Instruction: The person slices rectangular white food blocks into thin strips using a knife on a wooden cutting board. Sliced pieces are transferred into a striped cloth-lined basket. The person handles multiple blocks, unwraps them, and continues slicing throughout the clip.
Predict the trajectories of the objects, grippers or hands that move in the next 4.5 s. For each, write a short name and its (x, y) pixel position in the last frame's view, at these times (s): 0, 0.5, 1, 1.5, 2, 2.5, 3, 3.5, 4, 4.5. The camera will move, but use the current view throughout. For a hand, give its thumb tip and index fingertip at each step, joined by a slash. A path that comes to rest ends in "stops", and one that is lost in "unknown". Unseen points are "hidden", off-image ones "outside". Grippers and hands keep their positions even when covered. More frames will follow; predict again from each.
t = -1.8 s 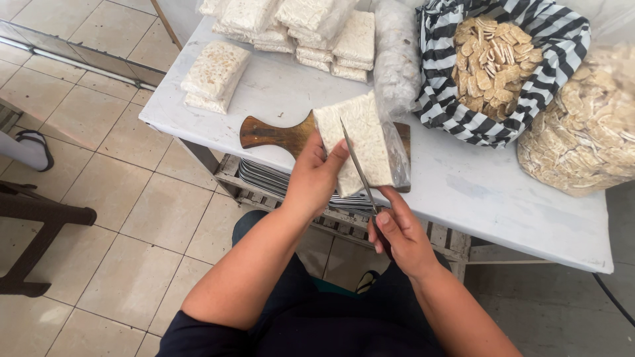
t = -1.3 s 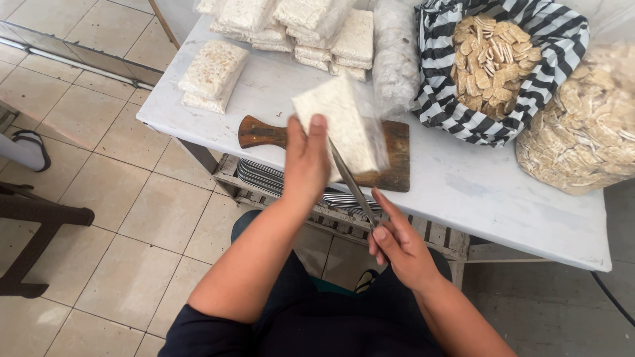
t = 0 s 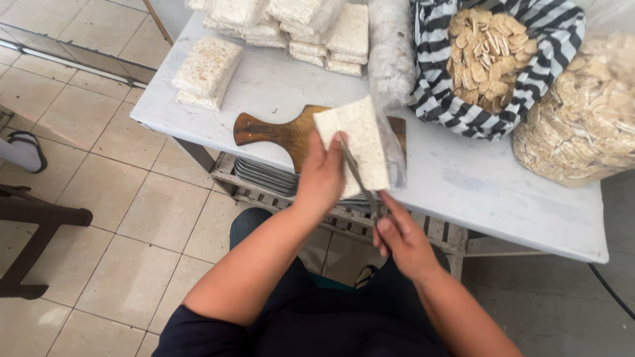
knife with dark wooden handle: (363, 188) (362, 184) (362, 174) (362, 173) (363, 173) (359, 175) (364, 175) (362, 171) (362, 177) (396, 174)
white tempeh block half: (338, 152) (343, 174) (352, 184) (354, 185) (357, 187) (354, 189) (356, 185) (356, 184) (352, 183) (336, 160)
white tempeh block half: (368, 143) (369, 155) (377, 164) (376, 166) (379, 169) (376, 172) (380, 171) (379, 168) (375, 168) (361, 146)
clear plastic wrapper: (393, 152) (391, 159) (402, 176) (403, 176) (405, 177) (401, 180) (406, 178) (405, 175) (400, 175) (376, 149)
left hand: (339, 137)/(338, 129) (336, 128)/(340, 122) (342, 139)/(350, 136) (340, 140)/(350, 139) (342, 144)/(353, 145) (336, 145)/(348, 146) (343, 141)/(355, 143) (346, 139)/(353, 144) (343, 136)/(350, 143) (348, 130)/(336, 117)
right hand: (382, 220)/(380, 190) (382, 218)/(375, 194) (381, 207)/(370, 207) (379, 203)/(371, 209) (382, 202)/(374, 204) (380, 205)/(372, 208) (383, 203)/(376, 204) (381, 200)/(375, 202) (377, 198)/(370, 201) (401, 208)/(389, 190)

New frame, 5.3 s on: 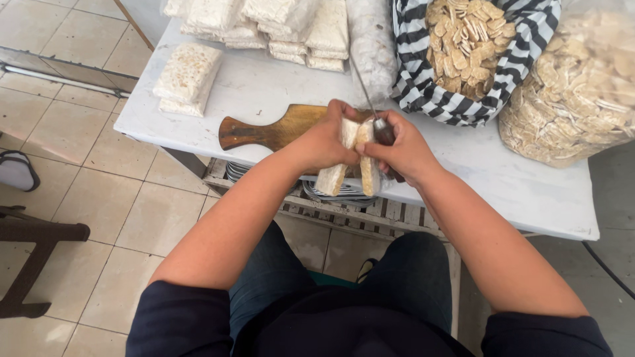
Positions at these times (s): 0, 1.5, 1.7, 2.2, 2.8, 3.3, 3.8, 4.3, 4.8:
knife with dark wooden handle: (369, 103) (372, 79) (374, 81) (373, 91) (373, 90) (394, 94) (418, 87) (414, 80) (395, 75)
white tempeh block half: (336, 159) (350, 132) (352, 136) (345, 140) (336, 137) (296, 95) (317, 110) (305, 127) (305, 127)
white tempeh block half: (368, 161) (367, 152) (368, 152) (370, 154) (368, 151) (379, 155) (388, 145) (369, 127) (359, 128)
clear plastic wrapper: (357, 163) (357, 161) (359, 161) (357, 162) (356, 160) (351, 139) (366, 124) (368, 115) (364, 118)
left hand: (356, 159)/(350, 113) (346, 146)/(349, 114) (345, 152)/(352, 119) (343, 152)/(354, 119) (344, 127)/(353, 106) (279, 73)/(284, 57) (333, 121)/(318, 83) (384, 139)/(368, 117) (370, 143)/(348, 116)
right hand: (362, 149)/(367, 125) (362, 131)/(369, 114) (365, 130)/(371, 115) (368, 130)/(367, 120) (367, 126)/(366, 118) (381, 133)/(381, 124) (396, 124)/(399, 116) (379, 124)/(391, 104) (374, 121)/(384, 116)

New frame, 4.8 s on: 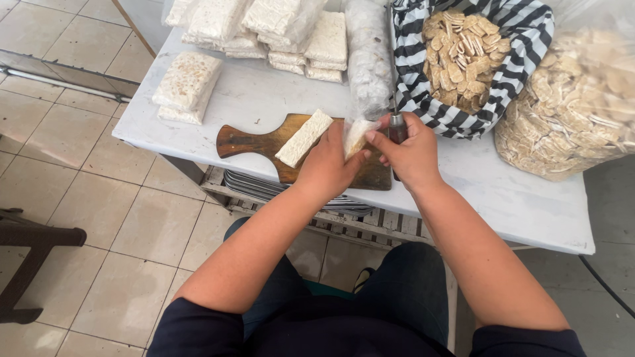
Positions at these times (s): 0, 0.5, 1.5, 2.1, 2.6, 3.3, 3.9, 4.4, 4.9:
knife with dark wooden handle: (393, 87) (410, 86) (401, 90) (404, 90) (421, 89) (362, 91) (388, 108) (437, 87) (411, 64)
white tempeh block half: (356, 139) (353, 146) (350, 146) (350, 151) (364, 149) (330, 155) (350, 137) stops
clear plastic wrapper: (361, 129) (364, 131) (358, 134) (355, 160) (350, 175) (246, 162) (359, 148) (387, 125) (383, 82)
clear bag stuffed with plastic scraps: (369, 58) (369, 58) (369, 58) (369, 58) (369, 58) (369, 58) (369, 58) (369, 58) (381, 41)
left hand: (367, 154)/(346, 126) (359, 162)/(343, 136) (357, 160)/(356, 140) (348, 138)/(344, 121) (355, 190)/(356, 171) (249, 170)/(226, 152) (362, 161)/(361, 146) (373, 129)/(369, 104) (381, 72)/(375, 72)
right hand: (371, 132)/(382, 127) (382, 129)/(392, 126) (383, 132)/(388, 126) (381, 143)/(382, 121) (397, 137)/(403, 125) (346, 131)/(354, 121) (362, 153)/(371, 146) (395, 121)/(405, 118) (382, 97)/(394, 83)

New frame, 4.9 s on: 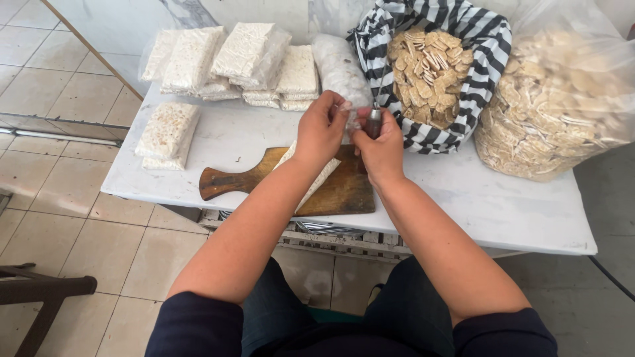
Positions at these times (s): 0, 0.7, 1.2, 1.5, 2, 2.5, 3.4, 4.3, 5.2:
knife with dark wooden handle: (376, 95) (385, 57) (384, 61) (386, 112) (349, 194) (333, 215) (336, 219) (321, 209) (337, 228)
white tempeh block half: (288, 157) (288, 157) (288, 157) (289, 165) (290, 179) (284, 187) (269, 188) stops
white tempeh block half: (319, 178) (319, 178) (319, 178) (319, 178) (292, 206) (276, 221) stops
clear bag stuffed with plastic scraps: (342, 77) (339, 71) (337, 80) (336, 107) (333, 124) stops
left hand: (347, 108)/(341, 108) (350, 99)/(347, 95) (348, 116)/(350, 120) (348, 146)/(327, 125) (303, 214)/(289, 170) (292, 223)/(281, 184) (304, 207)/(296, 181) (304, 206)/(299, 184) (304, 207)/(300, 185)
right hand: (353, 131)/(362, 115) (355, 102)/(372, 82) (355, 111)/(375, 87) (370, 150)/(376, 124) (366, 227)/(365, 208) (347, 244)/(345, 231) (352, 250)/(346, 222) (338, 238)/(329, 209) (358, 259)/(345, 230)

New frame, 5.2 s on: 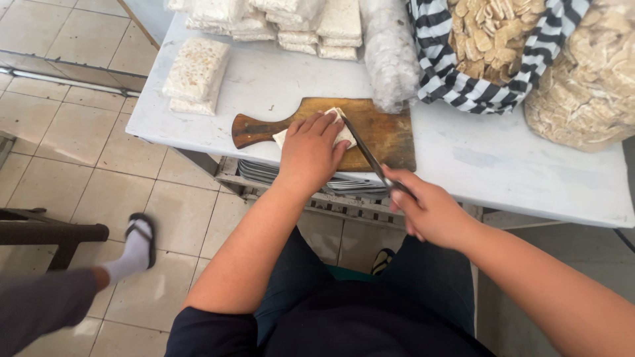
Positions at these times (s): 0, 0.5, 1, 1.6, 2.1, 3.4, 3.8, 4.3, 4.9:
knife with dark wooden handle: (376, 167) (373, 157) (366, 159) (372, 171) (368, 163) (362, 157) (372, 174) (370, 160) (365, 162)
right hand: (397, 196)/(383, 170) (387, 182)/(378, 155) (383, 187)/(372, 160) (389, 201)/(378, 173) (388, 196)/(377, 168) (379, 189)/(369, 161) (392, 204)/(379, 177) (388, 190)/(377, 162) (383, 189)/(370, 164)

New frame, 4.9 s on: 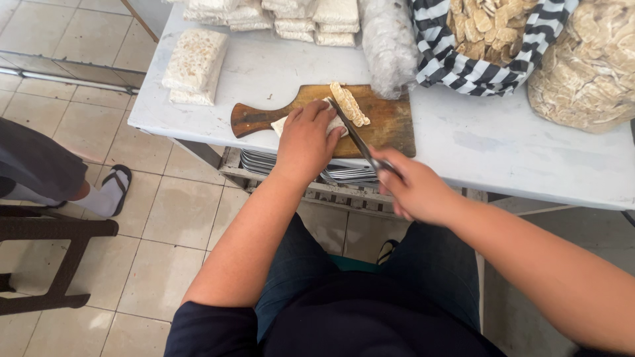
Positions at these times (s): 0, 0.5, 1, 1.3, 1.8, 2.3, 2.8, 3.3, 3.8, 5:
knife with dark wooden handle: (365, 151) (371, 148) (352, 135) (377, 171) (369, 155) (353, 139) (361, 144) (363, 147) (361, 146) (364, 152)
left hand: (340, 130)/(334, 111) (340, 130)/(332, 111) (340, 131)/(333, 112) (340, 131)/(333, 113) (339, 130)/(331, 113) (340, 131)/(334, 114) (345, 130)/(333, 112) (338, 99)/(329, 81) (341, 76)/(339, 66) (336, 73)/(344, 71)
right hand: (383, 177)/(370, 152) (388, 177)/(377, 151) (366, 162)/(356, 136) (395, 198)/(382, 174) (389, 183)/(376, 157) (370, 167)/(359, 144) (377, 167)/(370, 147) (381, 166)/(374, 151) (379, 166)/(374, 151) (382, 183)/(373, 155)

